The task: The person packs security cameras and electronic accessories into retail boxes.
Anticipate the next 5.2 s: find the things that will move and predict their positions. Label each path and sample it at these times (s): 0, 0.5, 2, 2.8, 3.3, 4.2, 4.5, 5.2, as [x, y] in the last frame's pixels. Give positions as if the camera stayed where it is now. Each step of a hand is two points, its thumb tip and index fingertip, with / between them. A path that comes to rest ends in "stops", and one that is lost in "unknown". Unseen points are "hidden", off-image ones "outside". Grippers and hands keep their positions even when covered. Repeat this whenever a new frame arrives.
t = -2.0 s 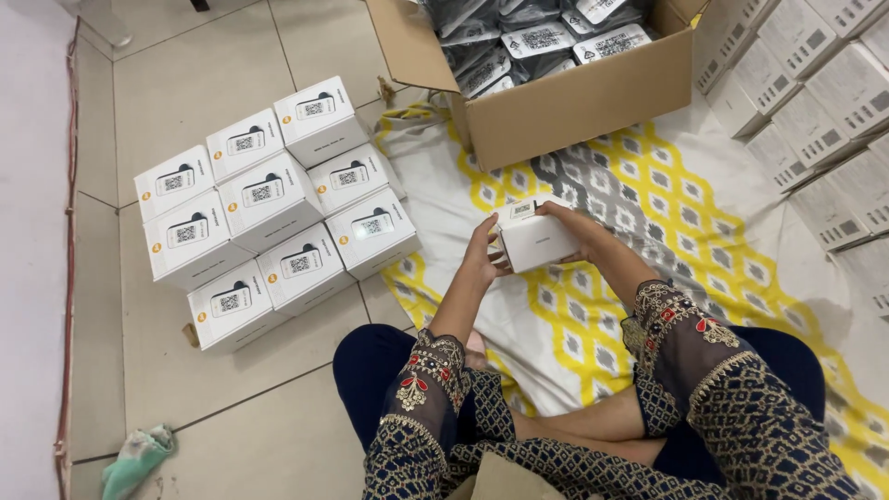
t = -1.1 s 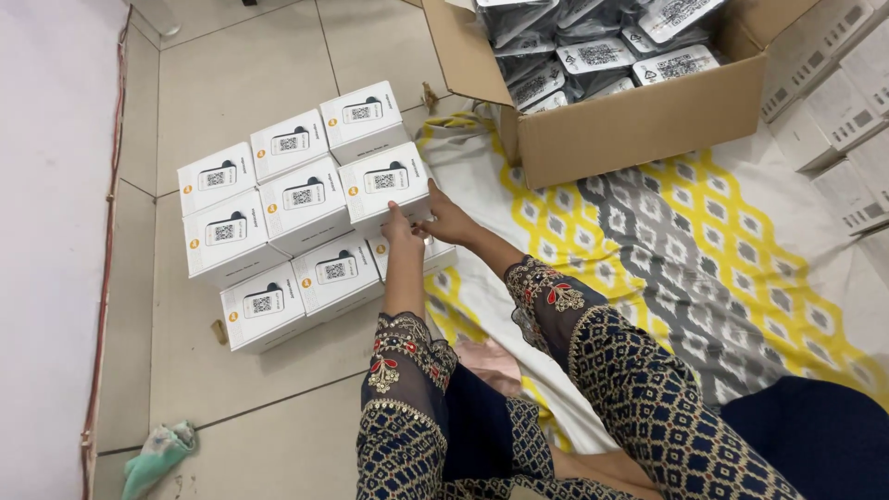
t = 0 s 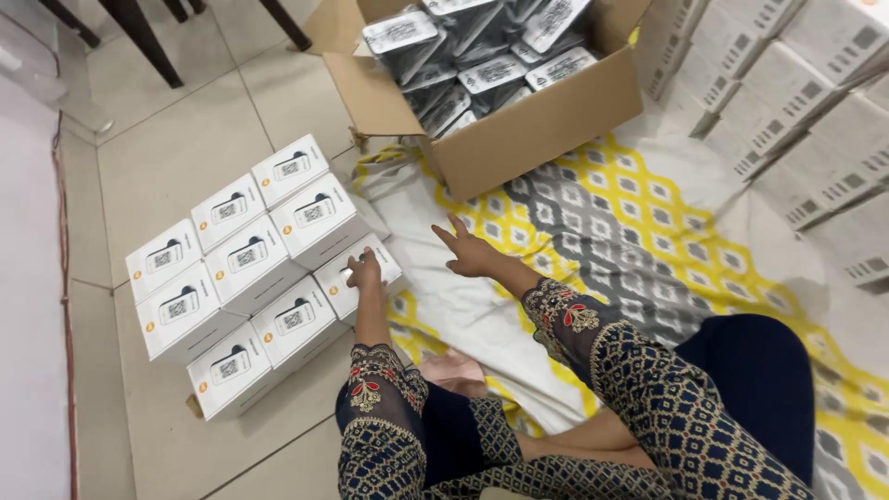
white retail box with QR device picture: hidden outside outside outside [844, 47] [587, 198] [584, 199] [577, 216]
left hand: [367, 247]/[348, 257] [564, 149]/[573, 153] [614, 82]/[627, 98] outside [801, 43]/[799, 66] [532, 196]/[539, 191] [534, 197]/[534, 194] [528, 207]/[535, 205]
right hand: [450, 266]/[432, 223] [561, 207]/[567, 153] [618, 146]/[628, 106] unknown

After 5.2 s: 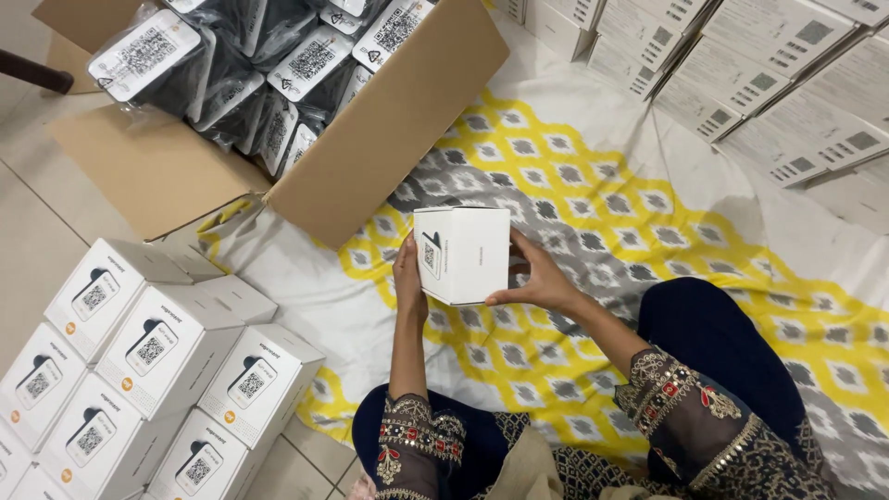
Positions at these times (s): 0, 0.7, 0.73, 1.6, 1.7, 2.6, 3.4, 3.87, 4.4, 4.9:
white retail box with QR device picture: [463, 254] [493, 252] [494, 251] [506, 249] [508, 250] [479, 246] [486, 246] [479, 256] [500, 268] [513, 279]
left hand: [411, 240]/[421, 228] [441, 269]/[440, 252] [446, 270]/[444, 251] [471, 273]/[457, 252] [476, 276]/[462, 254] [475, 279]/[437, 251] [464, 271]/[442, 241] [450, 267]/[441, 241] [457, 272]/[448, 248] [470, 294]/[465, 276]
right hand: [488, 304]/[493, 225] [525, 234]/[531, 223] [518, 237]/[533, 224] [545, 222]/[536, 223] [548, 222]/[535, 225] [515, 286]/[535, 213] [502, 272]/[522, 200] [501, 280]/[477, 221] [501, 271]/[499, 250] [509, 234]/[505, 221]

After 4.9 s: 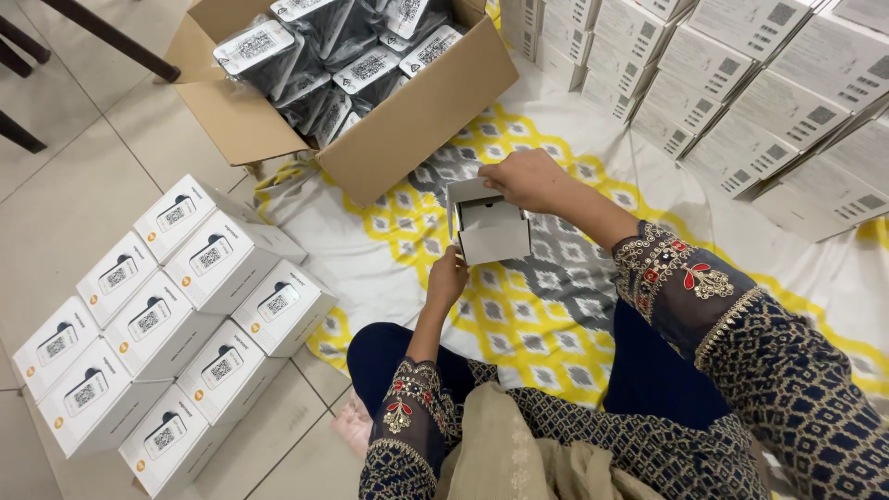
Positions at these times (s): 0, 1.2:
left hand: [462, 265]/[459, 250] [476, 267]/[476, 210]
right hand: [488, 187]/[487, 180] [532, 149]/[518, 140]

